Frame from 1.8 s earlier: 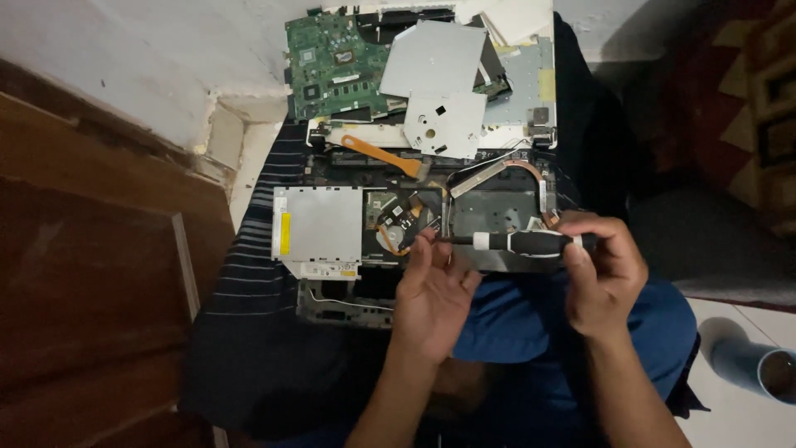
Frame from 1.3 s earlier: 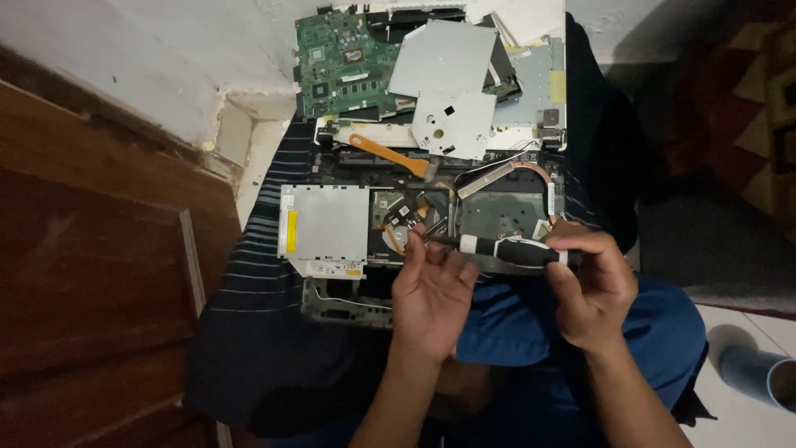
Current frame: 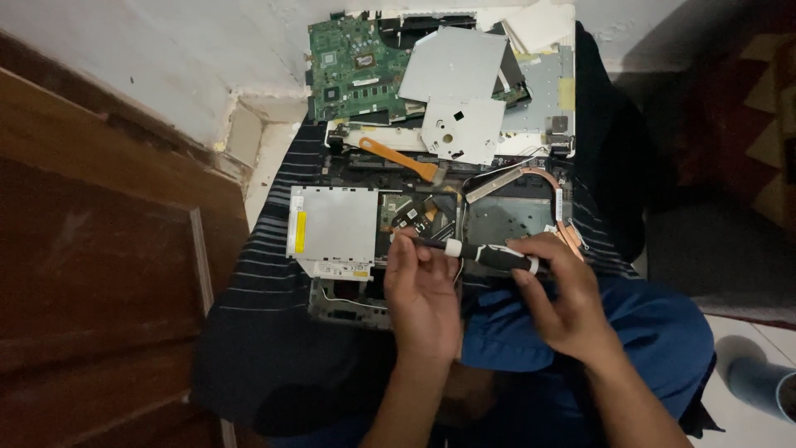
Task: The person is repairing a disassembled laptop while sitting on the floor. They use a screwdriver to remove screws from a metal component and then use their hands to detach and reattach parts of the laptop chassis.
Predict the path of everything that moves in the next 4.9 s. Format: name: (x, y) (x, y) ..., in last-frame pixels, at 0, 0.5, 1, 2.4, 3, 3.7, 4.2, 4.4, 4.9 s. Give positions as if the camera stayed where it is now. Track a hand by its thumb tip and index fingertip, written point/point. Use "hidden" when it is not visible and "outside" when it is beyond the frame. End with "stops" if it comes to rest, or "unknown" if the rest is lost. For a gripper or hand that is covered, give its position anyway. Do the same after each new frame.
black and white screwdriver: (483, 254) (489, 262) (495, 257) (436, 230) (447, 233) (408, 223) (397, 222) (390, 222) (375, 216)
left hand: (399, 239)/(411, 230) (417, 246)/(427, 234) (429, 240)/(440, 228) (385, 234)/(380, 229) (400, 222)/(402, 219) (399, 214)/(406, 213) (398, 212)/(405, 209) stops
right hand: (521, 266)/(513, 241) (509, 269)/(500, 260) (506, 264)/(507, 250) (450, 250)/(447, 230) (468, 255)/(457, 228) (425, 240)/(414, 220) (412, 241)/(397, 217) (412, 247)/(388, 226) (380, 225)/(367, 188)

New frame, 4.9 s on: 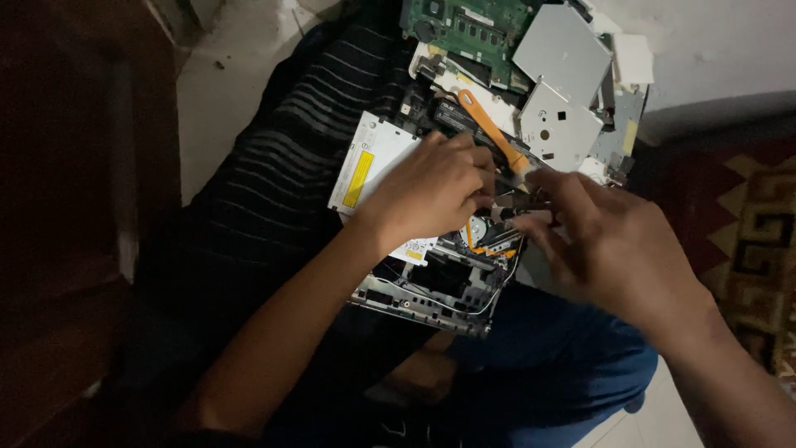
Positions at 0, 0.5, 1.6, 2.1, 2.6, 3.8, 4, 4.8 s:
black and white screwdriver: (522, 217) (519, 223) (521, 209) (523, 209) (523, 210) (654, 209) (683, 218) (569, 250)
left hand: (480, 203)/(485, 204) (475, 247)/(490, 203) (489, 248)/(494, 195) (489, 248)/(493, 194) (491, 250)/(498, 194) (492, 248)/(493, 198) (482, 244)/(499, 197) (491, 145)/(497, 133)
right hand: (520, 228)/(529, 181) (526, 246)/(513, 204) (512, 230)/(522, 172) (507, 224)/(523, 170) (501, 215)/(525, 173) (641, 216)/(687, 200) (707, 209)/(720, 217) (566, 263)/(591, 260)

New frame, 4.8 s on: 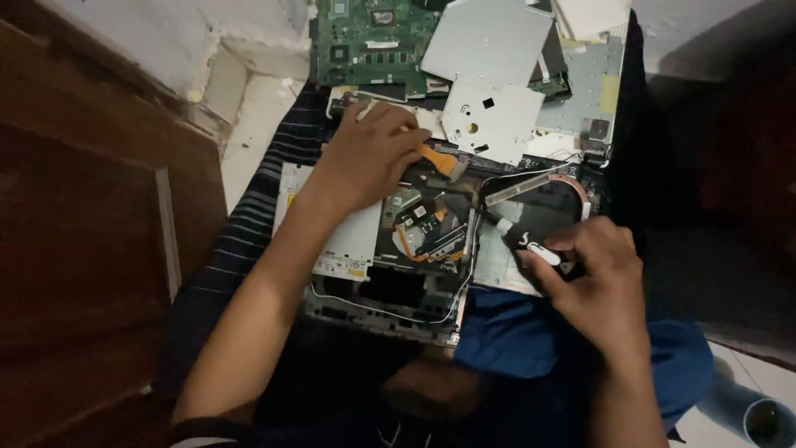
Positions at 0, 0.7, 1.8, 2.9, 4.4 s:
black and white screwdriver: (525, 243) (530, 251) (558, 86) (550, 88) (623, 89)
orange-handled brush: (425, 152) (422, 152) (399, 127) (369, 139) (369, 139)
left hand: (417, 154)/(424, 141) (420, 150)/(419, 148) (387, 136)/(400, 127) (320, 178)/(319, 150) (329, 170)/(328, 147)
right hand: (526, 257)/(551, 250) (530, 263)/(546, 249) (561, 96)/(574, 78) (557, 101)/(551, 71) (624, 117)/(635, 75)

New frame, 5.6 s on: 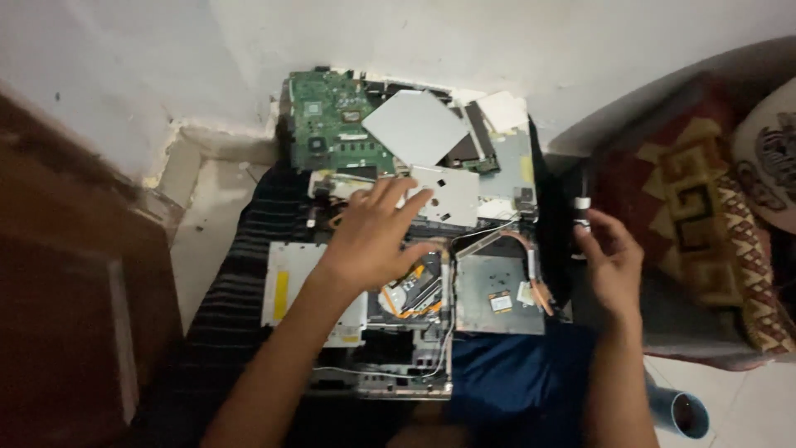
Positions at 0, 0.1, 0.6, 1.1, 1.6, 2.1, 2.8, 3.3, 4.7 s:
black and white screwdriver: (581, 224) (578, 221) (577, 223) (557, 209) (424, 169) (427, 189) stops
small metal plate with holes: (445, 195) (453, 199) (446, 187) (298, 184) (247, 254) (400, 306) (433, 383) (432, 343) (418, 332)
left hand: (431, 248)/(429, 195) (457, 247)/(457, 181) (458, 223)/(464, 164) (339, 234)/(307, 130) (281, 289)/(235, 211) (404, 354)/(392, 273) (406, 401)/(416, 388) (387, 370)/(377, 328) (378, 292)/(379, 284)
right hand: (576, 230)/(586, 212) (574, 227)/(582, 211) (573, 234)/(582, 216) (556, 220)/(562, 202) (426, 179)/(426, 163) (415, 316)/(405, 299) (444, 436)/(458, 359) (440, 392)/(445, 320) (426, 369)/(445, 309)

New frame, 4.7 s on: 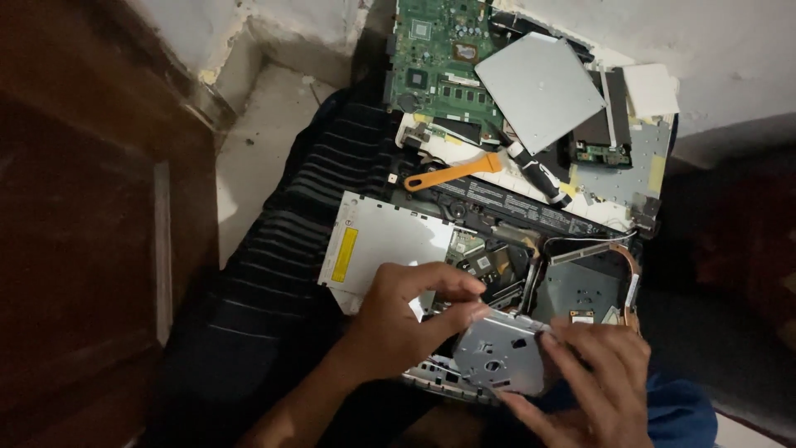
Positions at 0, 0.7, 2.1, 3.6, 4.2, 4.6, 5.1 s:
small metal plate with holes: (504, 352) (510, 317) (484, 282) (486, 286) (487, 284) (482, 267) (488, 272)
optical drive with yellow label: (408, 249) (408, 249) (407, 269) (408, 262) (406, 263) (397, 254) (397, 254)
left hand: (484, 306)/(483, 293) (450, 274)/(449, 243) (346, 215)/(345, 195) (346, 209)/(342, 187) (345, 211)/(341, 188) (469, 276)/(466, 248) (465, 292)/(475, 242)
right hand: (501, 393)/(545, 336) (513, 378)/(530, 294) (493, 335)/(505, 259) (490, 337)/(505, 266) (495, 323)/(508, 267) (495, 329)/(504, 260) (498, 320)/(507, 255)

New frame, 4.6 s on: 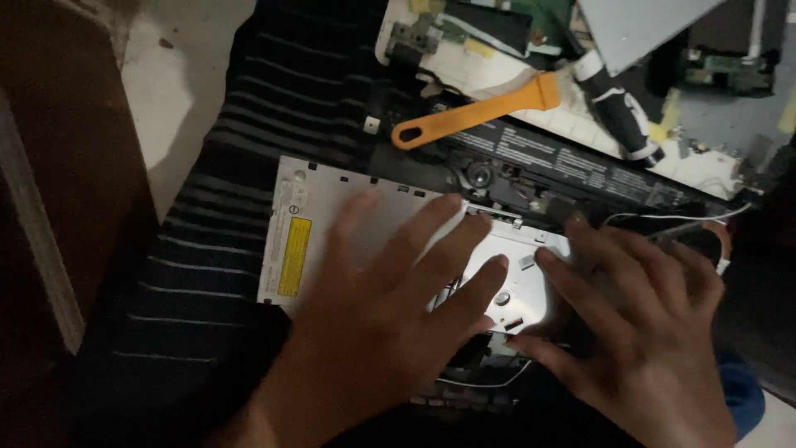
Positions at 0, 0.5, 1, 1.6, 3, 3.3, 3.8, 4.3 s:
left hand: (496, 306)/(496, 269) (483, 299)/(504, 236) (484, 299)/(503, 238) (471, 313)/(506, 233) (471, 309)/(482, 236) (467, 309)/(483, 240) (472, 305)/(483, 238) (468, 300)/(482, 237)
right hand: (520, 343)/(543, 256) (525, 335)/(550, 253) (516, 329)/(549, 252) (506, 336)/(544, 256) (504, 328)/(545, 260) stops

